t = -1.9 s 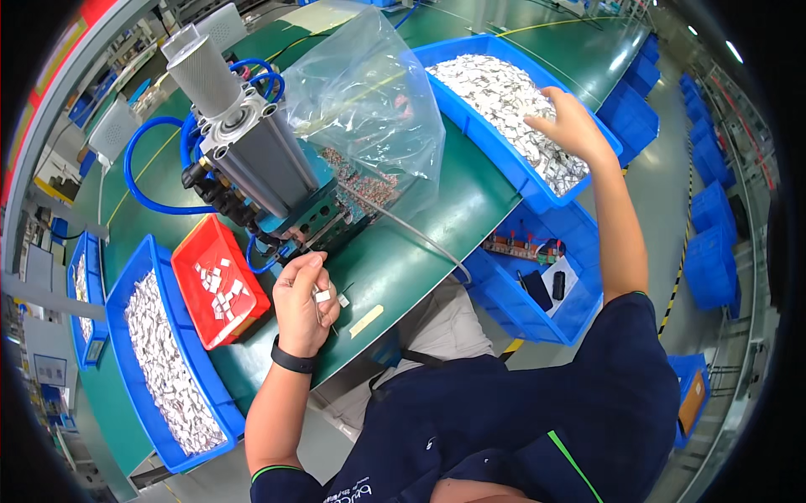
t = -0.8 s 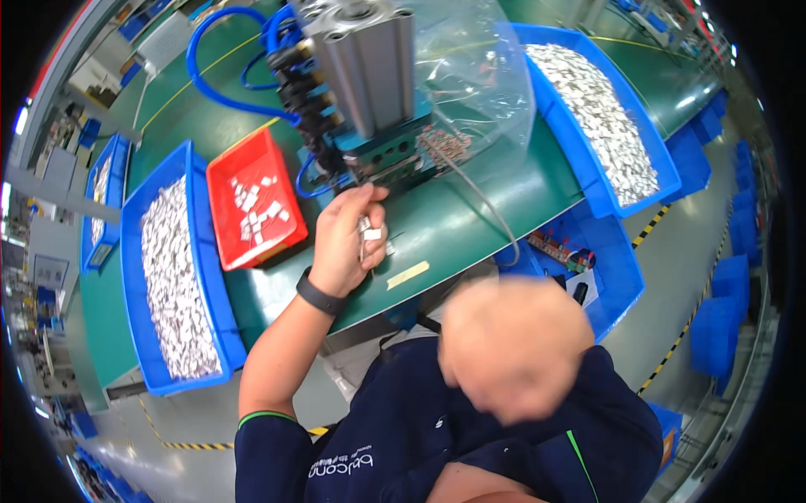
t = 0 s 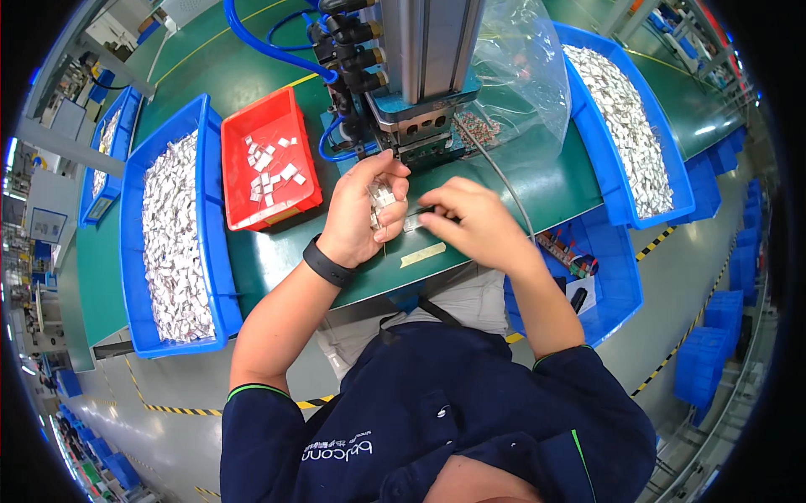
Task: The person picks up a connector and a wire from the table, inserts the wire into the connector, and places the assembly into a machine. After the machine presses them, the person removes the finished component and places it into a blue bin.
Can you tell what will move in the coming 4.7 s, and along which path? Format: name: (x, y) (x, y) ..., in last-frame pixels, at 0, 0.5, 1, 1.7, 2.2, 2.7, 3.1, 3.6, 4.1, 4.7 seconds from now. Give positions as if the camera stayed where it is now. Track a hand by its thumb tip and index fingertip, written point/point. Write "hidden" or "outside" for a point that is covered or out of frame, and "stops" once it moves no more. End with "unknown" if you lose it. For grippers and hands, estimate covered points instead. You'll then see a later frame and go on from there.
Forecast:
handful of white connectors: (380, 204) (376, 201) (372, 206) (397, 219) (392, 203) (369, 237) (374, 241) (372, 241) (391, 189) (380, 191)
white connector with wire lead: (412, 223) (448, 197) (457, 197) (424, 186) (424, 182) (436, 166) (433, 158) (433, 158) (443, 170) (444, 200)
white connector with wire lead: hidden hidden hidden hidden (398, 244) (396, 242) (394, 241) (392, 240) (437, 201) (426, 191)
left hand: (380, 153)/(401, 173) (377, 155)/(396, 174) (376, 162)/(394, 173) (410, 174)/(414, 177) (406, 166)/(411, 170) (403, 242)/(393, 242) (401, 246)/(388, 239) (390, 250)/(381, 245) (434, 200)/(419, 206) (419, 191)/(415, 192)
right hand: (427, 224)/(425, 205) (449, 199)/(457, 194) (448, 200)/(457, 198) (429, 188)/(432, 193) (431, 180)/(428, 189) (436, 162)/(450, 175) (437, 156)/(445, 166) (438, 156)/(446, 166) (450, 161)/(450, 167) (441, 177)/(439, 188)

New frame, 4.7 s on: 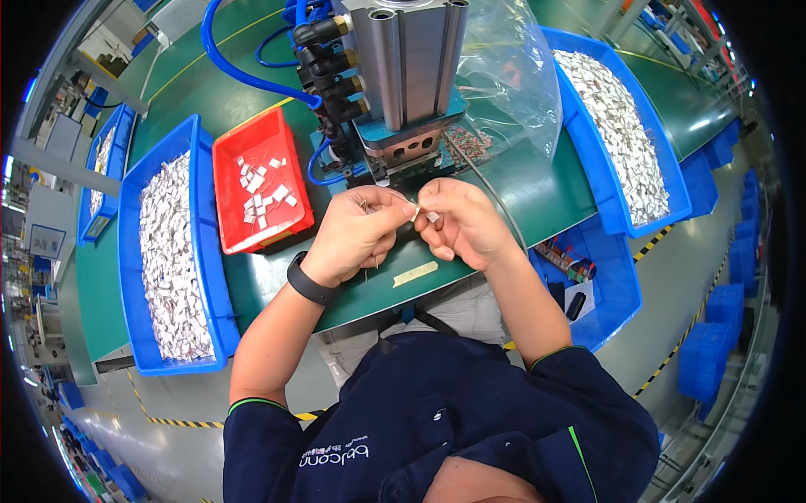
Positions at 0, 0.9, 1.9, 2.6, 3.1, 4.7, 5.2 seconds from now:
handful of white connectors: (369, 211) (371, 232) (376, 233) (369, 212) (379, 220) (378, 231) (379, 231)
white connector with wire lead: (414, 210) (407, 181) (409, 199) (442, 213) hidden hidden hidden
left hand: (408, 210)/(404, 211) (388, 183)/(389, 203) (396, 193)/(398, 200) (404, 198)/(404, 200) (425, 218)/(414, 195) (390, 188)/(394, 203) (393, 195)/(395, 199)
right hand: (429, 195)/(428, 205) (418, 178)/(418, 191) (417, 199)/(415, 204) (436, 192)/(439, 190) (402, 221)/(397, 216) unknown

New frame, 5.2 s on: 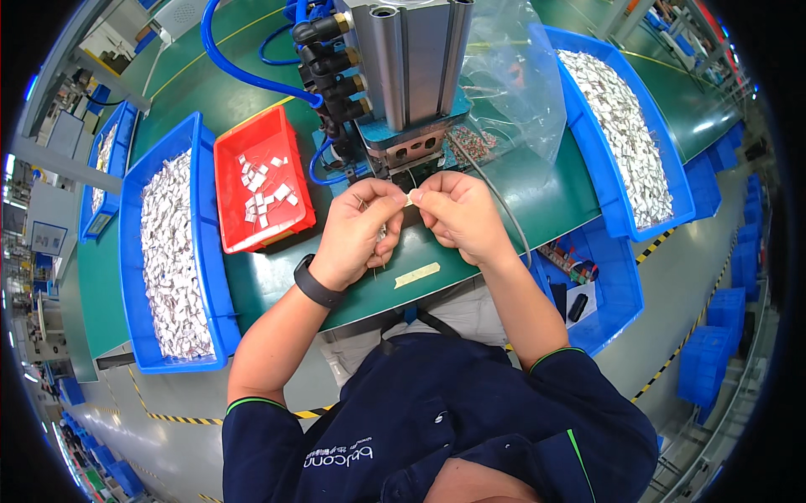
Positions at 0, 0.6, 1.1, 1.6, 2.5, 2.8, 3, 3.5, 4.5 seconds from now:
white connector with wire lead: (411, 197) (431, 198) hidden hidden hidden hidden hidden hidden hidden
white connector with wire lead: hidden hidden hidden hidden (412, 185) (410, 184) (411, 186) (415, 194) (439, 220)
left hand: (396, 195)/(398, 199) (375, 175)/(406, 198) (374, 175)/(411, 199) (383, 177)/(426, 212) (400, 196)/(402, 204) (399, 195)/(402, 204) (399, 195)/(402, 203) (403, 197)/(405, 203) (379, 179)/(403, 199)
right hand: (416, 194)/(420, 200) (402, 205)/(400, 207) (397, 213)/(396, 216) (388, 211)/(382, 213) (424, 178)/(425, 188) (423, 176)/(425, 187) unknown

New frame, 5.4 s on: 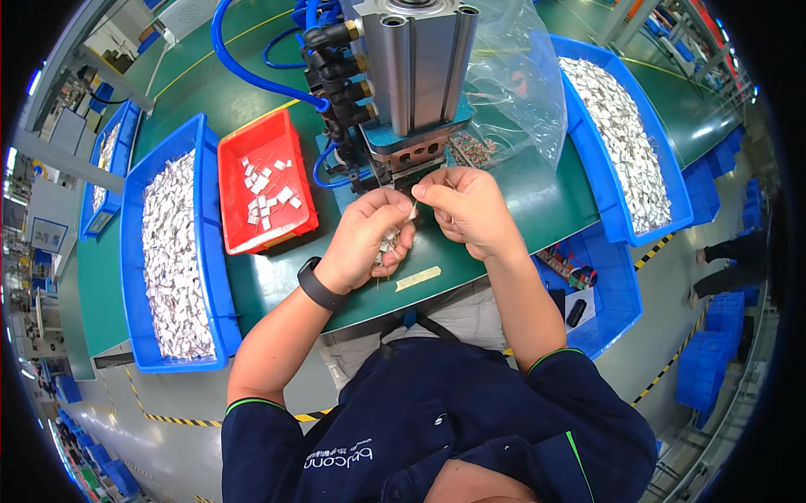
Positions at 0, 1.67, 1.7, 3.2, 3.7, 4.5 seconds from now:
white connector with wire lead: hidden hidden hidden (390, 231) (405, 210) (401, 206)
left hand: (401, 199)/(409, 209) (402, 200)/(403, 207) (403, 201)/(403, 208) (383, 182)/(405, 202) (393, 193)/(410, 208) (398, 208)/(409, 199)
right hand: (419, 188)/(423, 195) (418, 191)/(420, 199) (417, 191)/(419, 198) (400, 222)/(397, 221) (416, 193)/(416, 196) (413, 199)/(415, 207)

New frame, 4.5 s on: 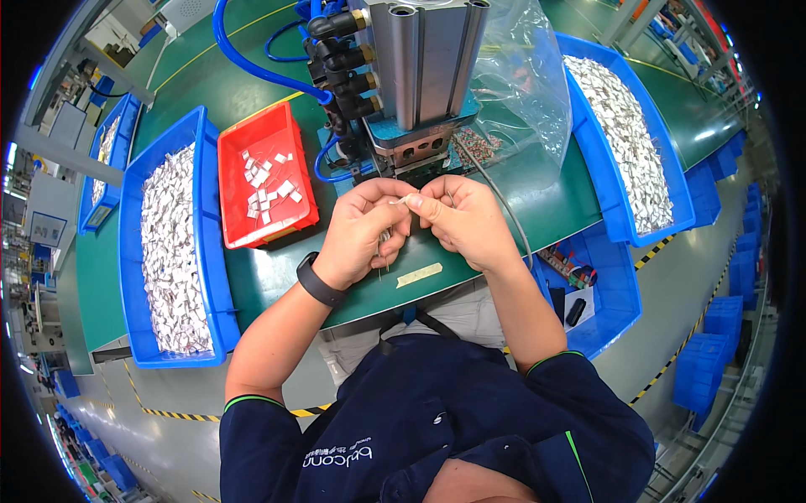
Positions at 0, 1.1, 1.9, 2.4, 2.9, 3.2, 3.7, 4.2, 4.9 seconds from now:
white connector with wire lead: (403, 201) (433, 193) (415, 184) (414, 181) (421, 199) (452, 217) hidden hidden hidden
left hand: (400, 203)/(411, 195) (420, 214)/(418, 203) (400, 198)/(403, 201) (402, 199)/(404, 203) (394, 207)/(404, 202) (392, 206)/(402, 199) (406, 204)/(414, 205) (411, 207)/(410, 212) (402, 195)/(402, 205)
right hand: (416, 194)/(417, 202) (440, 183)/(440, 198) (427, 177)/(430, 191) (428, 176)/(429, 187) (433, 186)/(431, 190) (436, 190)/(433, 197) (432, 189)/(430, 190) (433, 190)/(433, 193) (424, 191)/(423, 200)

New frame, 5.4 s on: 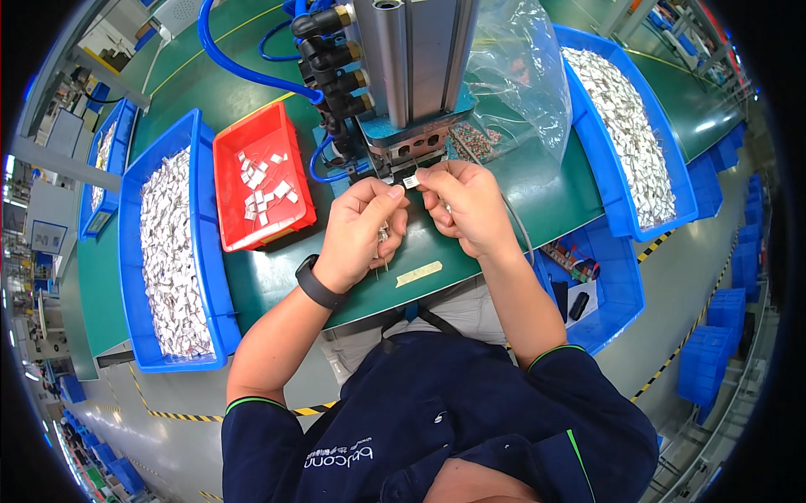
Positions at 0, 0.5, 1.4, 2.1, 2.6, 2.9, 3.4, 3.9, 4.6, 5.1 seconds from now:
white connector with wire lead: (411, 181) (411, 186) (412, 194) (411, 186) (410, 180) (410, 190) (412, 196) (447, 208) hidden hidden
white connector with wire lead: hidden hidden hidden hidden hidden hidden hidden hidden (412, 212) (413, 195)
left hand: (393, 189)/(400, 203) (395, 191)/(400, 206) (400, 197)/(401, 201) (392, 189)/(395, 198) (393, 189)/(396, 198) (396, 191)/(398, 197) (400, 199)/(401, 202) (394, 189)/(405, 199) (383, 178)/(418, 204) (399, 194)/(405, 199)

